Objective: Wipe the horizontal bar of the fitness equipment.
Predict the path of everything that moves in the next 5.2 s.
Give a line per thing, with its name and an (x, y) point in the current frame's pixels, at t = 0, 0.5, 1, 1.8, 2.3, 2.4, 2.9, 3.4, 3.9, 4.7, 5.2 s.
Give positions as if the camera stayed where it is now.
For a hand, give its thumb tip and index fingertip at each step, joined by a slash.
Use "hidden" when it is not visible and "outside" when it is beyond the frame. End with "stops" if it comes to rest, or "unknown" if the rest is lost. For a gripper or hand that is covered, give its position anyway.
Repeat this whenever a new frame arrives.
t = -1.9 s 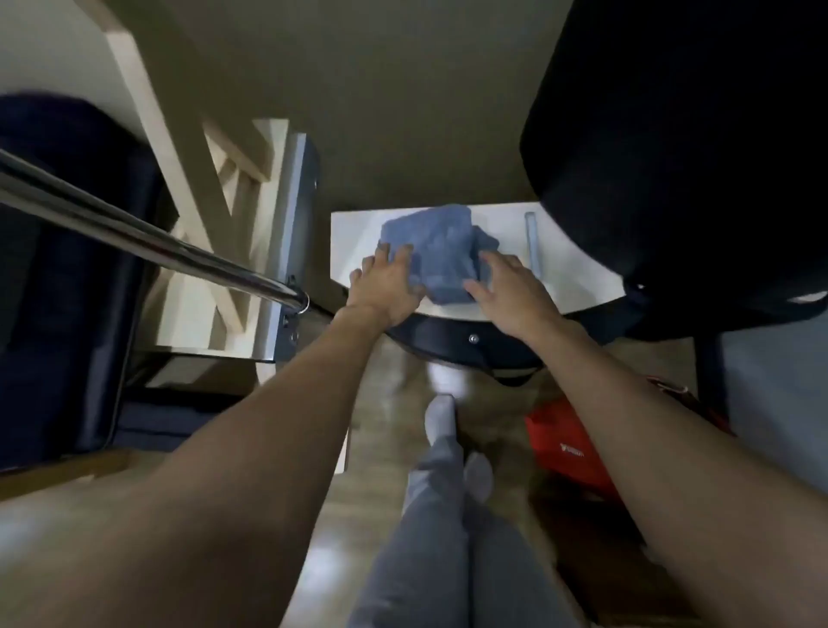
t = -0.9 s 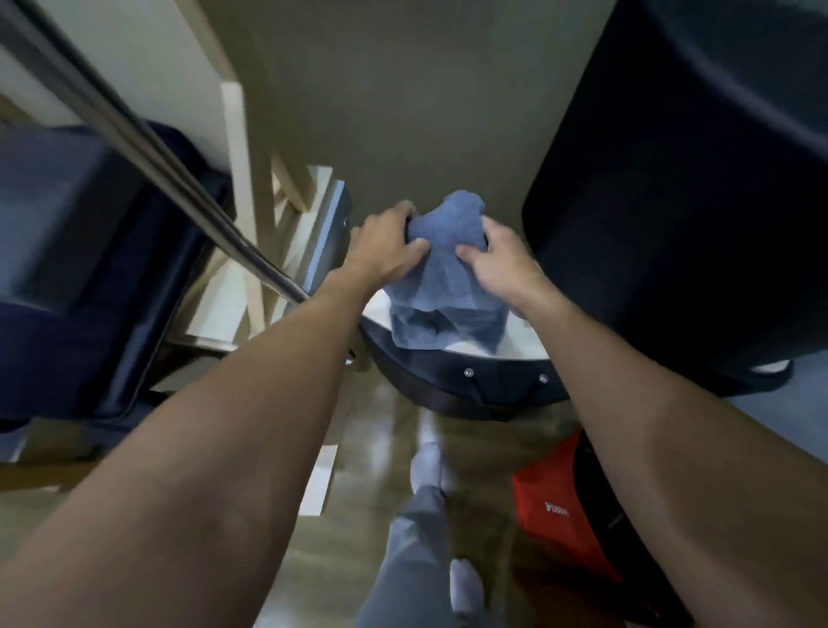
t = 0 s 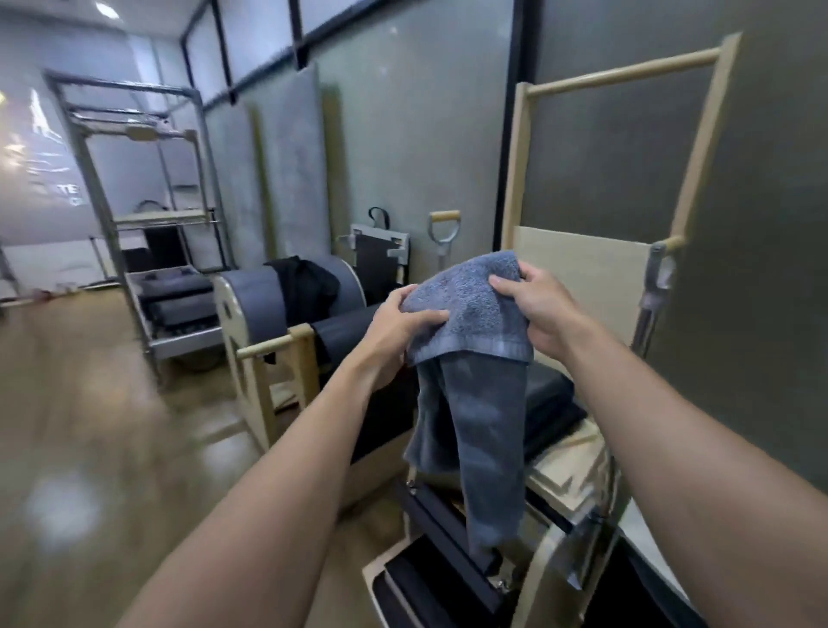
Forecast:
blue-gray towel: (472, 382) (138, 419) (15, 358) outside outside outside outside outside outside (2, 159) (31, 129)
left hand: (454, 317)/(428, 295) (119, 330)/(103, 316) (14, 313)/outside outside outside outside outside outside outside outside (11, 112)/(7, 104)
right hand: (489, 282)/(482, 272) (165, 332)/(176, 280) (37, 312)/(22, 285) outside outside outside outside outside outside (1, 154)/outside (25, 121)/(9, 103)

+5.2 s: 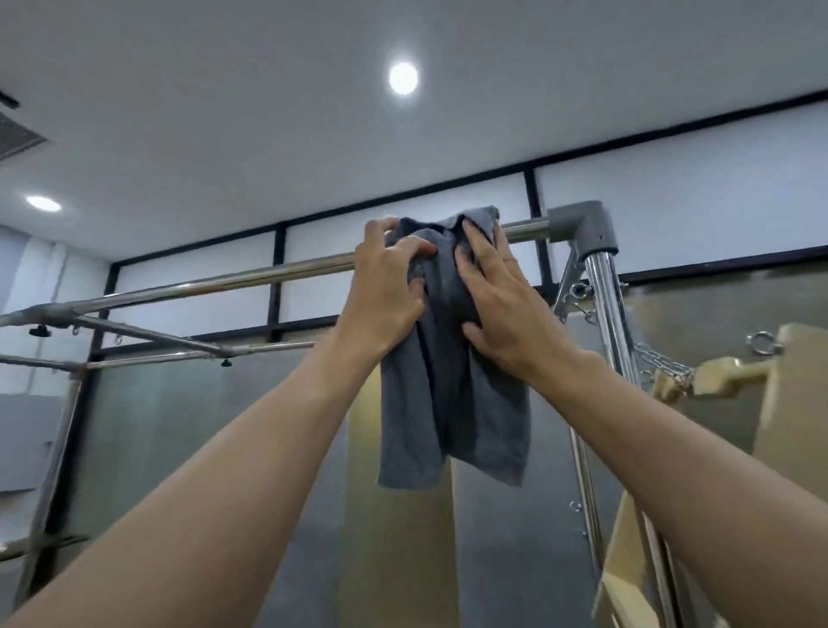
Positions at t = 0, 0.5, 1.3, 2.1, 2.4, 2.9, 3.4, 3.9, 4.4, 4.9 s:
blue-gray towel: (450, 352) (490, 295) (482, 296) (481, 294) (464, 301) (461, 290) (428, 337) (420, 363) (447, 294) (465, 252)
left hand: (416, 277)/(430, 246) (466, 277)/(470, 222) (472, 258)/(457, 209) (471, 259)/(456, 209) (470, 279)/(453, 216) (448, 264)/(452, 211) (425, 296)/(424, 276) (428, 333)/(423, 294) (428, 299)/(444, 249) (466, 249)/(458, 202)
right hand: (471, 319)/(464, 244) (502, 262)/(492, 208) (465, 259)/(463, 205) (482, 250)/(469, 210) (475, 310)/(471, 230) (479, 281)/(468, 217) (427, 314)/(433, 257) (433, 329)/(434, 302) (459, 258)/(446, 243) (464, 256)/(458, 207)

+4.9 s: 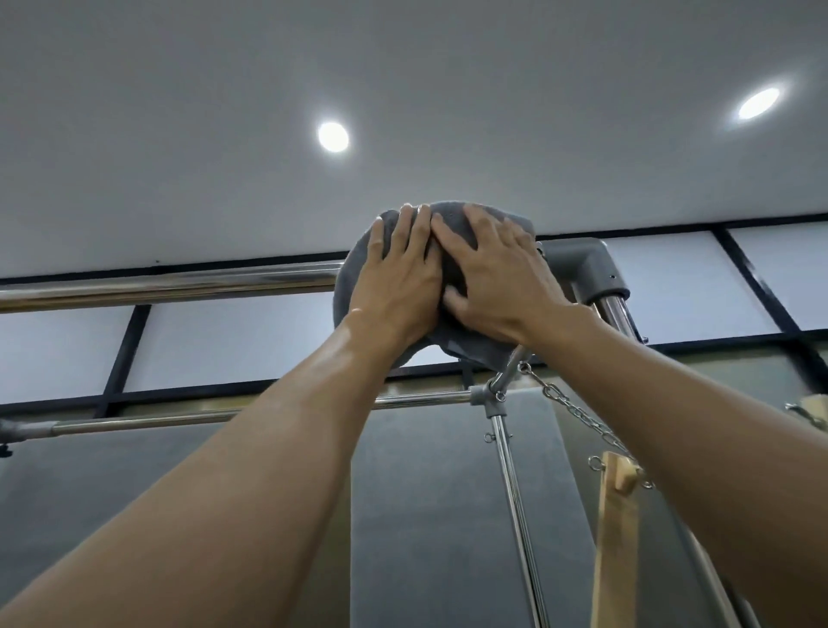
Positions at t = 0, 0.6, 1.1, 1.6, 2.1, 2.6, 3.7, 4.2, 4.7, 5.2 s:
blue-gray towel: (442, 278) (448, 272) (463, 262) (441, 259) (362, 271) (323, 284) (169, 282) (97, 290) (19, 296) outside
left hand: (443, 275)/(437, 209) (444, 298)/(430, 235) (447, 278)/(445, 239) (416, 272)/(417, 244) (340, 283)/(340, 258) (316, 305)/(316, 260) (148, 297)/(158, 271) (71, 304)/(72, 290) outside outside
right hand: (444, 282)/(439, 213) (490, 294)/(457, 229) (488, 300)/(466, 239) (460, 288)/(438, 222) (380, 292)/(351, 242) (339, 306)/(327, 264) (173, 292)/(160, 249) (110, 301)/(95, 258) (29, 292)/(25, 267) outside

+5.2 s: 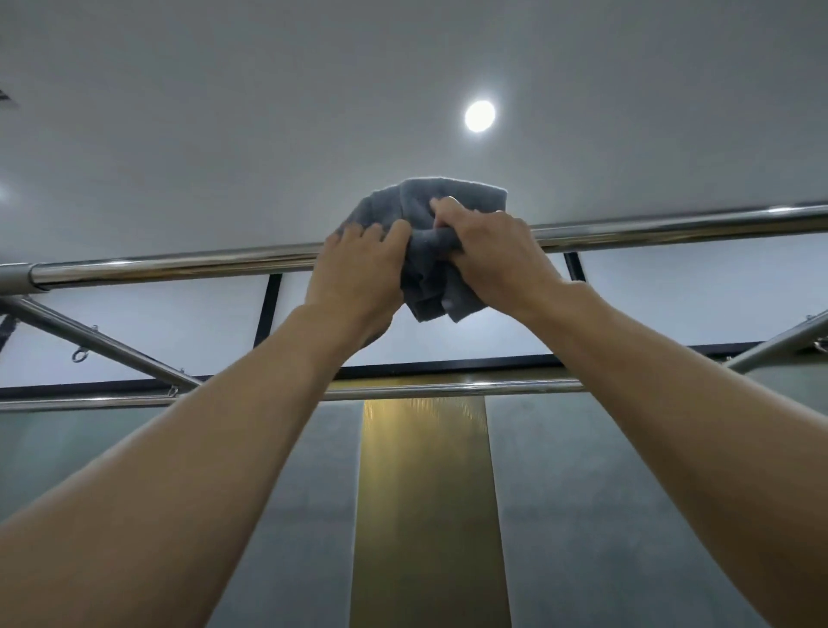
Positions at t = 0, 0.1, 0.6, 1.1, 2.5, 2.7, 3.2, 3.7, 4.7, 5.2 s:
blue-gray towel: (424, 246) (435, 250) (434, 251) (399, 254) (331, 270) (295, 264) (214, 270) (169, 275) (85, 277) (48, 279)
left hand: (405, 269)/(399, 239) (416, 271)/(415, 230) (419, 257)/(427, 228) (380, 264)/(391, 251) (328, 283)/(324, 218) (287, 269)/(282, 214) (201, 290)/(208, 255) (160, 291)/(166, 265) (65, 293)/(73, 272) (40, 289)/(43, 281)
right hand: (445, 254)/(441, 229) (458, 237)/(457, 222) (440, 253)/(423, 221) (410, 264)/(393, 230) (344, 261)/(328, 226) (302, 252)/(294, 221) (226, 271)/(213, 240) (182, 273)/(176, 248) (98, 278)/(89, 250) (66, 277)/(58, 242)

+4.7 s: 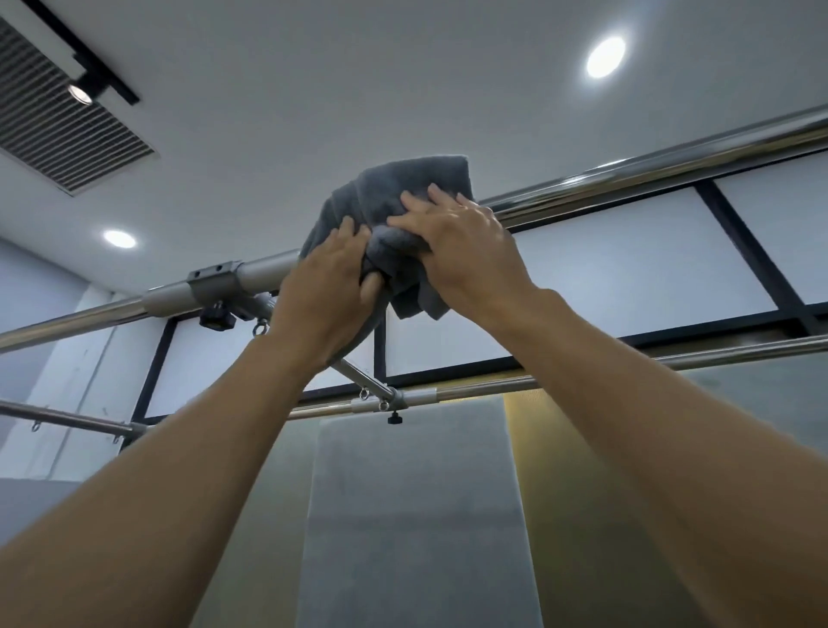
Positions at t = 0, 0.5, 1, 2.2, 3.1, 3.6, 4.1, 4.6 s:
blue-gray towel: (388, 241) (349, 250) (372, 249) outside outside outside (772, 133) (494, 201)
left hand: (373, 261)/(370, 239) (344, 262)/(339, 254) (393, 267)/(356, 180) outside outside outside (766, 173)/(764, 66) (494, 250)/(477, 162)
right hand: (410, 237)/(388, 208) (374, 241)/(355, 205) (400, 261)/(368, 177) outside outside outside (788, 179)/(827, 66) (514, 226)/(513, 163)

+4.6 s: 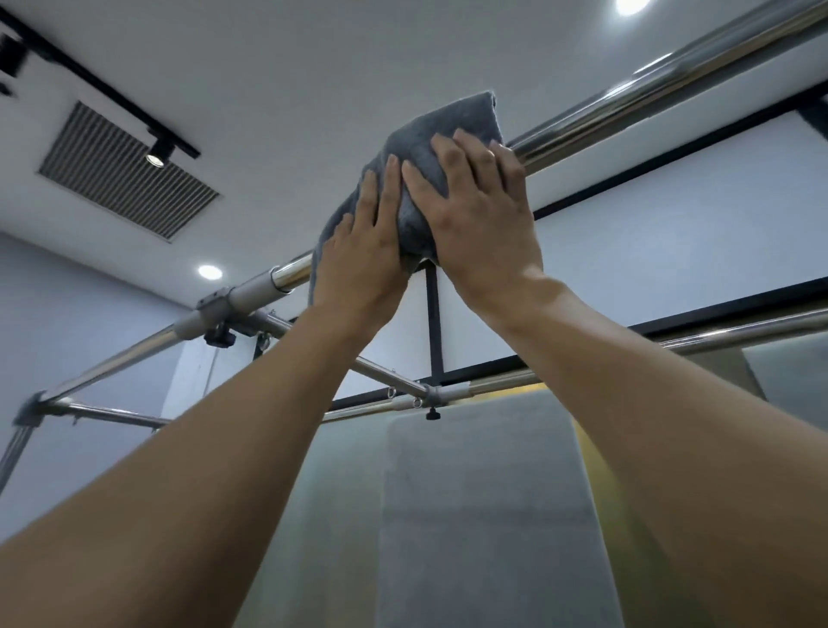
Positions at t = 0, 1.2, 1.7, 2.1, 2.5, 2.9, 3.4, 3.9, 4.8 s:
blue-gray towel: (409, 197) (131, 335) (125, 353) (121, 362) (119, 357) (114, 360) (110, 360) (101, 368) (95, 369)
left hand: (424, 245)/(386, 162) (124, 357)/(120, 312) (129, 376)/(117, 336) (114, 373)/(117, 351) (126, 372)/(109, 342) (112, 368)/(107, 347) (101, 376)/(107, 352) (92, 378)/(96, 355) (96, 385)/(88, 353)
right hand: (433, 219)/(415, 156) (148, 370)/(123, 316) (143, 369)/(121, 330) (134, 362)/(121, 339) (127, 358)/(119, 336) (122, 357)/(116, 335) (133, 371)/(115, 341) (111, 371)/(101, 349) (106, 368)/(101, 349)

